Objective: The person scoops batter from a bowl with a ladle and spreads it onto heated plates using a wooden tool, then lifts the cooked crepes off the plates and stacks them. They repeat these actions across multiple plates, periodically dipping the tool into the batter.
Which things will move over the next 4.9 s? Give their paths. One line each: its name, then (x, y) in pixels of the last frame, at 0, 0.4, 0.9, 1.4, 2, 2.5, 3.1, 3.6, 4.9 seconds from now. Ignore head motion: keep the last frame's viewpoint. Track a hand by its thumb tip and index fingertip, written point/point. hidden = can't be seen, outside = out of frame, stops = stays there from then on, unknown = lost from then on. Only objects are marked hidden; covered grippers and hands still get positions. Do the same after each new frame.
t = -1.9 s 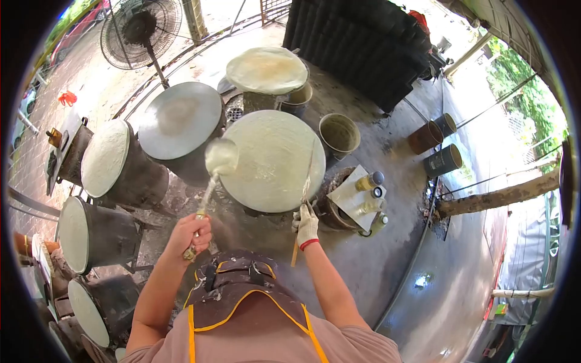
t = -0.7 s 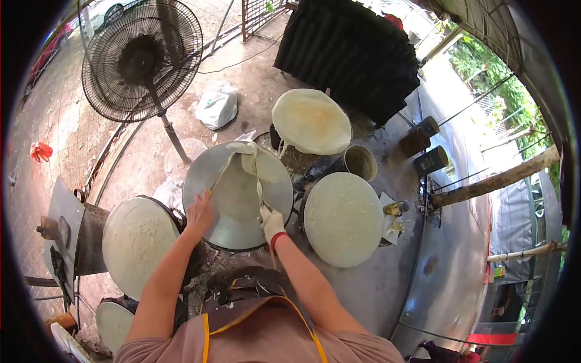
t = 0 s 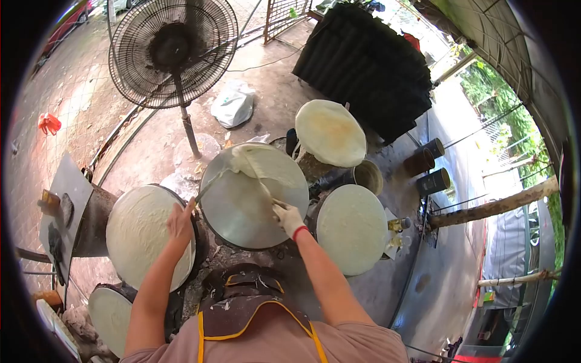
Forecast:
long-handled metal ladle: (214, 180) (201, 202) (171, 201) (173, 260) (192, 301) (167, 314) (154, 331) (204, 323) (225, 282)
long wooden spreader stick: (273, 200) (283, 199) (266, 191) (261, 209) (286, 187) (249, 271) (249, 268) (267, 278) (312, 244)
left hand: (184, 217)/(193, 200) (175, 245)/(180, 228) (198, 255)/(191, 245) (216, 291)/(208, 285) (234, 321)/(224, 315) (198, 344)/(193, 336) (182, 361)/(180, 352) (230, 355)/(226, 345) (236, 322)/(236, 312)
right hand: (278, 204)/(275, 201) (286, 202)/(284, 198) (277, 197)/(272, 194) (287, 211)/(282, 211) (293, 198)/(290, 200) (254, 278)/(250, 280) (243, 276)/(241, 275) (276, 285)/(276, 281) (308, 250)/(309, 241)

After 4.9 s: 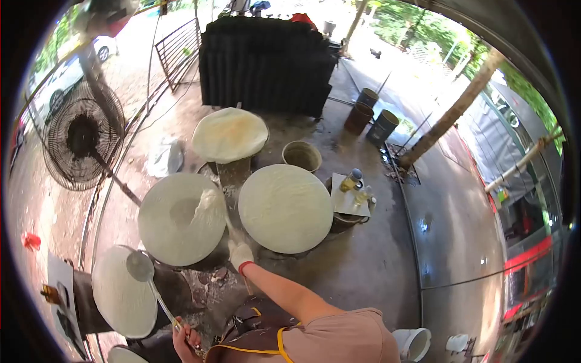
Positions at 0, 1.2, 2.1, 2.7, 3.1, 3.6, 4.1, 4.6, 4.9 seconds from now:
long-handled metal ladle: (154, 290) (184, 288) (166, 282) outside hidden hidden outside outside outside
long wooden spreader stick: (232, 236) (215, 211) (215, 249) (119, 343) (116, 361) (100, 325) (120, 261) (126, 254) (106, 268)
thin round crepe: (125, 357) (125, 357) (125, 357) (125, 357) outside (120, 362) (119, 298) (124, 294) (112, 299)
left hand: (178, 326)/(178, 318) (205, 311)/(204, 308) (185, 308)/(185, 302) outside unknown
right hand: (228, 242)/(230, 235) (215, 218)/(214, 218) (220, 250)/(217, 247) (126, 349)/(128, 344) outside/(119, 359) (107, 334)/(110, 330) (125, 272)/(130, 264) (127, 267)/(134, 257) (104, 278)/(107, 273)

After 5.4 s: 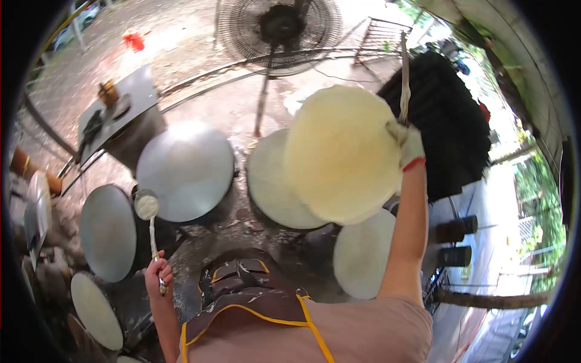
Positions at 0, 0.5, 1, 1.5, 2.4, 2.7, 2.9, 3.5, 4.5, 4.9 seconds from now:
long-handled metal ladle: (152, 230) (209, 214) (172, 280) outside hidden hidden outside (132, 263) (168, 139) (151, 141)
long wooden spreader stick: (404, 107) (376, 166) (302, 172) outside outside hidden outside (194, 258) (208, 188) (189, 169)
thin round crepe: (343, 154) (387, 159) stops
left hand: (158, 260)/(161, 251) (213, 252)/(215, 241) (195, 311)/(197, 300) outside outside unknown
right hand: (390, 123)/(391, 122) (383, 172)/(385, 173) (311, 187)/(312, 171) outside outside unknown

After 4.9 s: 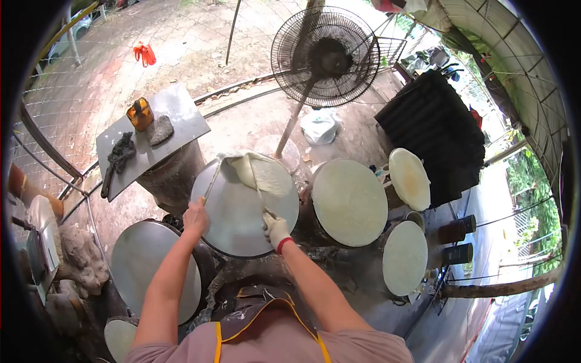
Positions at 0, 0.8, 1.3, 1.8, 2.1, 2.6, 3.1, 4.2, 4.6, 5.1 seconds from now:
long-handled metal ladle: (215, 176) (196, 206) (188, 221) (184, 251) (202, 253) (237, 266) (242, 272) (172, 337) (216, 336) (264, 320)
long wooden spreader stick: (263, 205) (278, 199) (249, 206) (269, 189) (267, 220) (273, 192) (277, 230) (245, 273) (278, 264) (305, 237)
left hand: (200, 211)/(200, 199) (173, 253)/(175, 232) (197, 275)/(188, 261) (217, 288)/(211, 284) (233, 289)/(223, 286) (264, 311)/(251, 304) (260, 317)/(250, 309) outside/(203, 361) (250, 361)/(246, 355) (294, 342)/(288, 336)
right hand: (269, 217)/(268, 216) (271, 207)/(271, 203) (261, 209)/(259, 208) (273, 192)/(271, 194) (288, 209)/(286, 213) (279, 195)/(275, 197) (293, 229)/(289, 229) (247, 285)/(247, 282) (287, 277)/(285, 273) (312, 247)/(308, 243)

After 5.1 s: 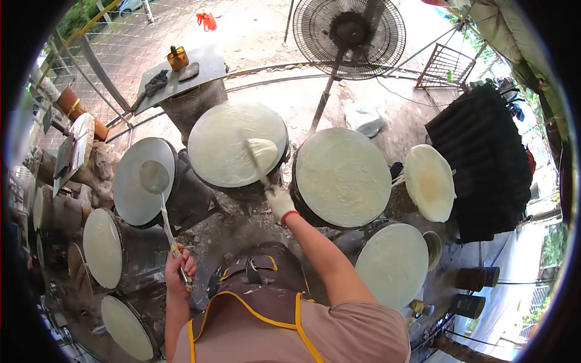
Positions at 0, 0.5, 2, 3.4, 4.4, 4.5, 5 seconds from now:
long-handled metal ladle: (164, 211) (169, 200) (202, 172) (135, 165) (106, 180) (105, 182) (100, 206)
long wooden spreader stick: (265, 180) (273, 150) (271, 176) (168, 178) (149, 172) (143, 178) (145, 172)
left hand: (179, 254)/(180, 246) (173, 243)/(175, 236) (212, 200)/(209, 199) (137, 193)/(135, 187) (103, 210)/(102, 195) (101, 214)/(101, 199) (100, 239)/(98, 227)
right hand: (267, 191)/(269, 189) (272, 157)/(276, 151) (272, 189)/(270, 188) (171, 194)/(177, 186) (145, 178)/(150, 177) (142, 182)/(146, 179) (143, 172)/(148, 172)

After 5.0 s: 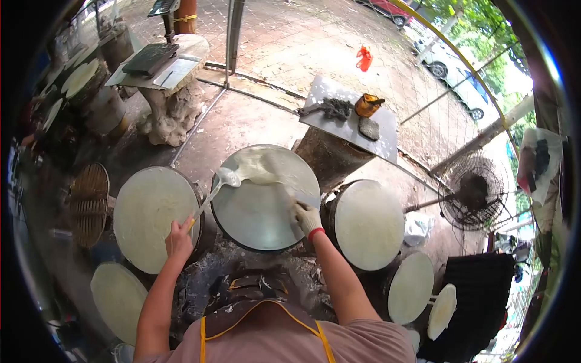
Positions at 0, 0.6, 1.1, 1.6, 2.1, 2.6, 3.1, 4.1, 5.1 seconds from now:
long-handled metal ladle: (210, 197) (188, 212) (180, 265) (196, 282) (200, 292) (164, 302) (154, 309) (265, 302) (246, 285)
long wooden spreader stick: (292, 201) (277, 210) (279, 214) (304, 193) (299, 216) (231, 269) (256, 262) (316, 239) (316, 230)
left hand: (185, 235)/(190, 218) (212, 256)/(204, 245) (220, 297)/(214, 291) (234, 310)/(227, 303) (232, 320)/(226, 312) (183, 336)/(183, 328) (170, 344)/(172, 336) (275, 339)/(275, 330) (252, 324)/(254, 315)
right hand: (293, 202)/(292, 202) (292, 214)/(288, 217) (297, 209)/(292, 211) (313, 191)/(307, 194) (309, 216)/(307, 218) (237, 275)/(233, 272) (245, 272)/(246, 268) (319, 253)/(317, 251) (316, 237)/(313, 231)

